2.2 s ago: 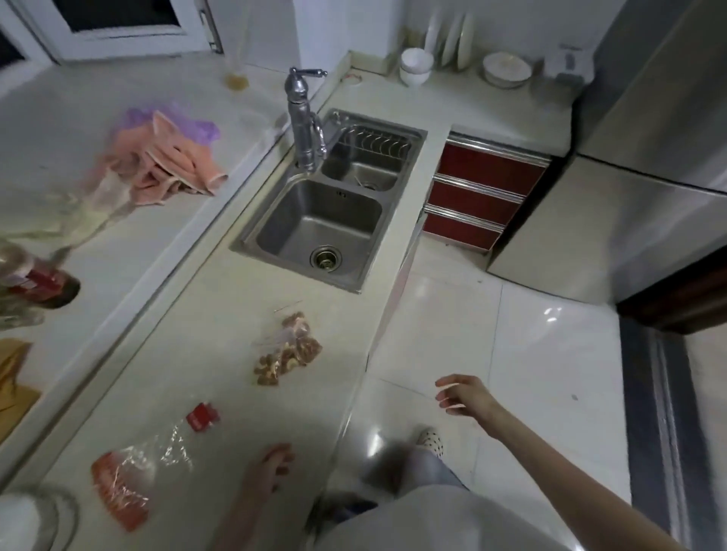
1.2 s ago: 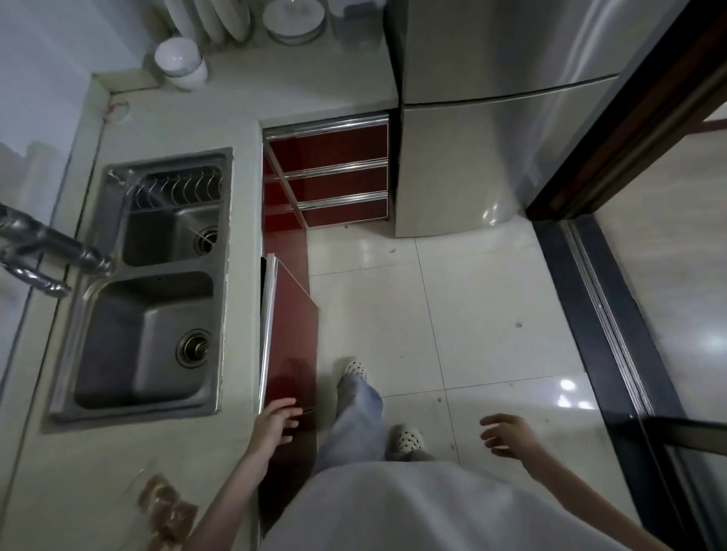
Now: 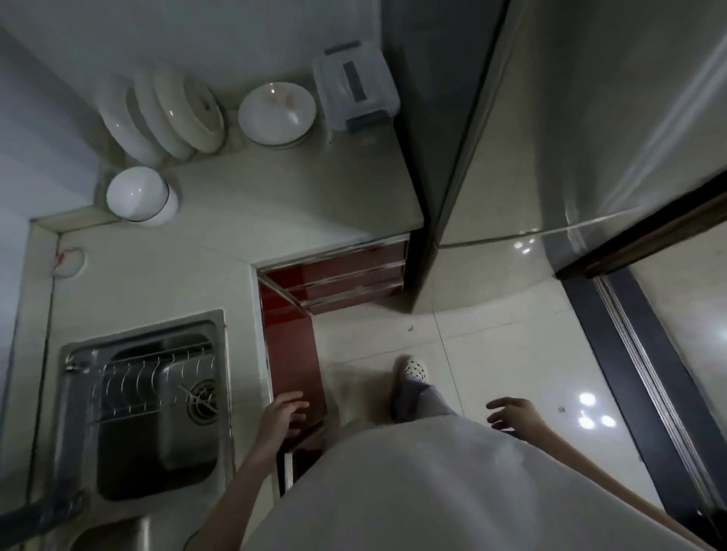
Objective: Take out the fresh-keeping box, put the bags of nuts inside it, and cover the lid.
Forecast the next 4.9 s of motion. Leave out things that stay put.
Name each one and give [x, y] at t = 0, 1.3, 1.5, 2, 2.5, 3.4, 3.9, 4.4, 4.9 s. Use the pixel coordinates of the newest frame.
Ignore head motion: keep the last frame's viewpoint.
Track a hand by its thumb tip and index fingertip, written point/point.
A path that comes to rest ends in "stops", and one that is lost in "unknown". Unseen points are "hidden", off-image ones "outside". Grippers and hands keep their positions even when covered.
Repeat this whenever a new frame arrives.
clear plastic box with gray latches: [357, 105] [357, 100] [360, 105] [359, 148] [296, 299] outside outside outside outside
white box lid with gray handle: [354, 83] [355, 83] [358, 90] [367, 124] [278, 286] outside outside outside outside
left hand: [298, 406]/[304, 396] [230, 255]/[236, 248] [233, 261]/[238, 253] [255, 264]/[260, 255] [204, 319]/[225, 312] outside outside unknown
right hand: [509, 421]/[490, 415] [353, 116]/[354, 116] [354, 123]/[360, 121] [384, 152]/[383, 162] [321, 248]/[312, 241] outside outside outside outside

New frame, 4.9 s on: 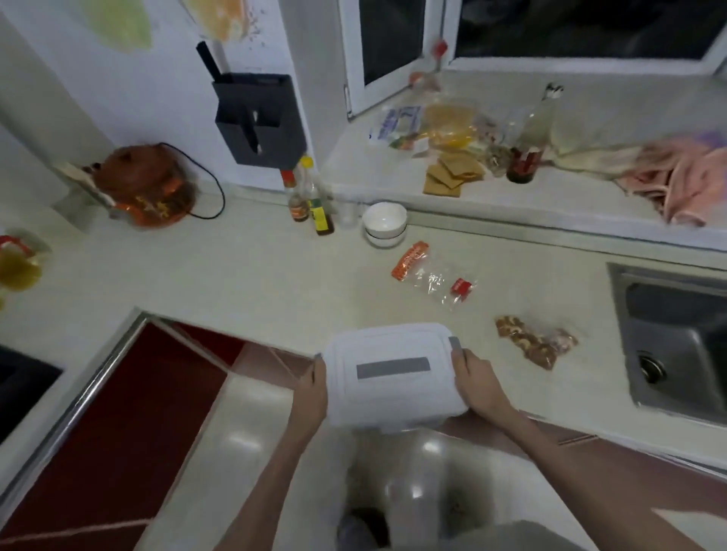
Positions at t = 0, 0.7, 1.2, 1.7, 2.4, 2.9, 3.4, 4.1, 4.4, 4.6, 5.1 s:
clear plastic box with gray latches: [392, 386] [401, 328] [403, 332] [402, 300] stops
white box lid with gray handle: [392, 369] [403, 321] [406, 327] [401, 299] [324, 264] [309, 279] stops
small clear bag of nuts: [509, 327] [509, 327] [509, 327] [509, 327] [509, 327] [509, 327] [509, 327] [511, 328] [506, 335] [508, 343] [482, 305]
small clear bag of nuts: [527, 341] [527, 341] [527, 341] [527, 341] [527, 341] [527, 341] [527, 341] [527, 341] [527, 347] [530, 347] [519, 316]
left hand: [322, 359]/[338, 367] [345, 290]/[350, 305] [349, 303]/[351, 311] [349, 285]/[350, 287] [283, 282]/[287, 279] [279, 292]/[281, 289] [376, 249]/[384, 239] [521, 324]/[513, 307] [519, 324]/[513, 320] [522, 331]/[526, 331] [488, 282]/[490, 282]
right hand: [455, 349]/[451, 366] [468, 329]/[460, 336] [459, 339]/[458, 338] [458, 289]/[456, 295] [388, 274]/[380, 269] [387, 286]/[376, 281] [456, 293]/[442, 287] [561, 344]/[553, 340] [550, 336]/[541, 336] [540, 334]/[539, 332] [539, 293]/[532, 292]

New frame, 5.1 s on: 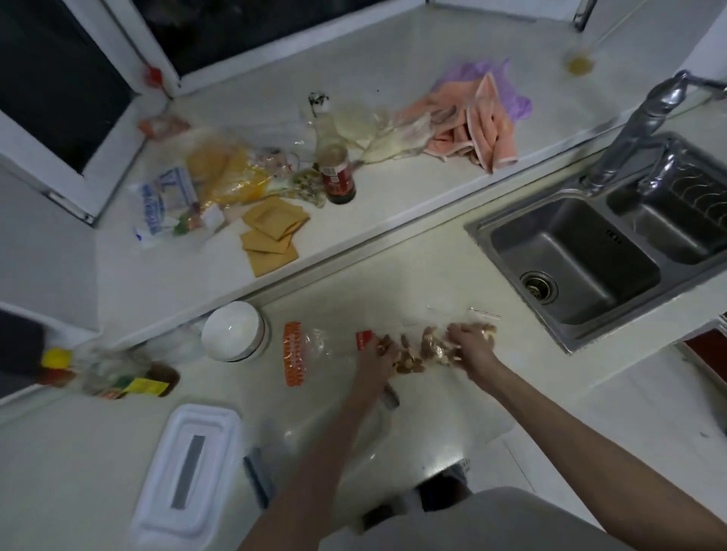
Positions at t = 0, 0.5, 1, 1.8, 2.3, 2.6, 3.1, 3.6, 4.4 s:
small clear bag of nuts: [400, 358] [303, 431] [321, 439] [321, 439] [321, 439] [321, 439] [321, 439] hidden hidden
small clear bag of nuts: [438, 347] [365, 409] [340, 413] [340, 413] [340, 413] [340, 413] [340, 413] hidden hidden
small clear bag of nuts: [479, 364] [479, 364] [479, 364] [479, 364] [481, 360] [474, 359] [460, 355] [340, 421] [294, 465]
small clear bag of nuts: [485, 331] [485, 331] [485, 331] [485, 331] [482, 331] [476, 333] [503, 334] [408, 385] [341, 419]
left hand: [394, 346]/[396, 345] [281, 437]/[279, 425] [272, 444]/[278, 427] [454, 377]/[464, 372] [476, 360]/[480, 360] unknown
right hand: [448, 329]/[444, 335] [349, 418]/[343, 395] [367, 413]/[350, 405] [533, 378]/[516, 376] [501, 322]/[506, 327] [487, 323]/[493, 327] [512, 325]/[512, 316] [402, 382]/[393, 378] [338, 432]/[327, 415]

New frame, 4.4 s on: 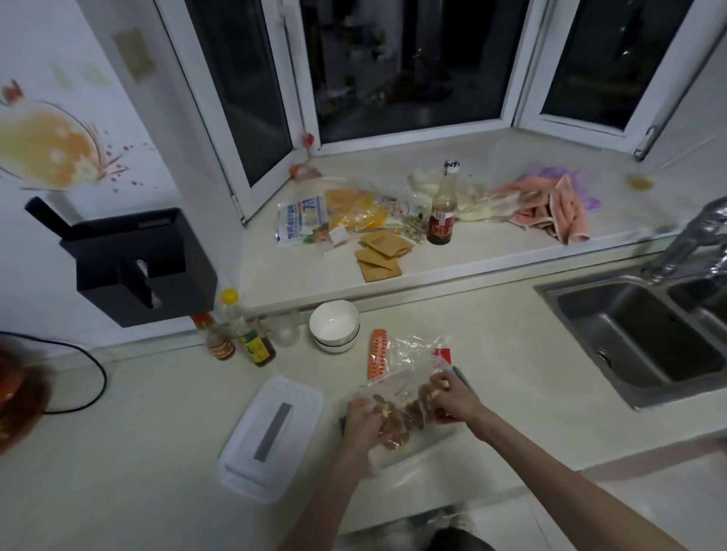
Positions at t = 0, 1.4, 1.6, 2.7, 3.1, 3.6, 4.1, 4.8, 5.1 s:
clear plastic box with gray latches: [403, 420] [403, 420] [403, 420] [403, 420] [403, 420] [413, 424] [411, 425] [485, 463] [592, 494]
white box lid with gray handle: [271, 434] [275, 434] [278, 435] [342, 399] [404, 412] [402, 421] [405, 419] [488, 450] [590, 482]
left hand: [385, 410]/[377, 400] [249, 482]/[252, 470] [229, 491]/[224, 483] [292, 423]/[285, 426] [367, 422]/[360, 432] [368, 429]/[348, 428] [366, 426]/[357, 423] [433, 420]/[425, 406] [533, 422]/[530, 410]
right hand: [437, 398]/[428, 384] [322, 378]/[312, 386] [301, 378]/[303, 382] [381, 361]/[387, 365] [460, 384]/[462, 391] [461, 397]/[464, 378] [463, 398]/[465, 400] [558, 469]/[574, 485] [704, 545]/outside

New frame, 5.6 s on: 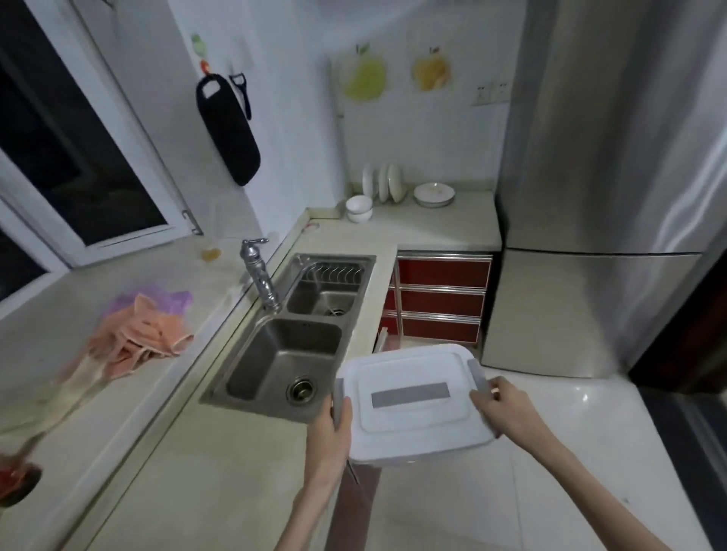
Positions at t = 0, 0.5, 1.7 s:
clear plastic box with gray latches: [411, 411] [453, 335] [442, 213]
white box lid with gray handle: [410, 396] [455, 319] [445, 198]
left hand: [349, 397]/[343, 385] [407, 314]/[402, 312] [415, 201]/[413, 199]
right hand: [472, 391]/[480, 391] [507, 318]/[515, 322] [471, 205]/[469, 212]

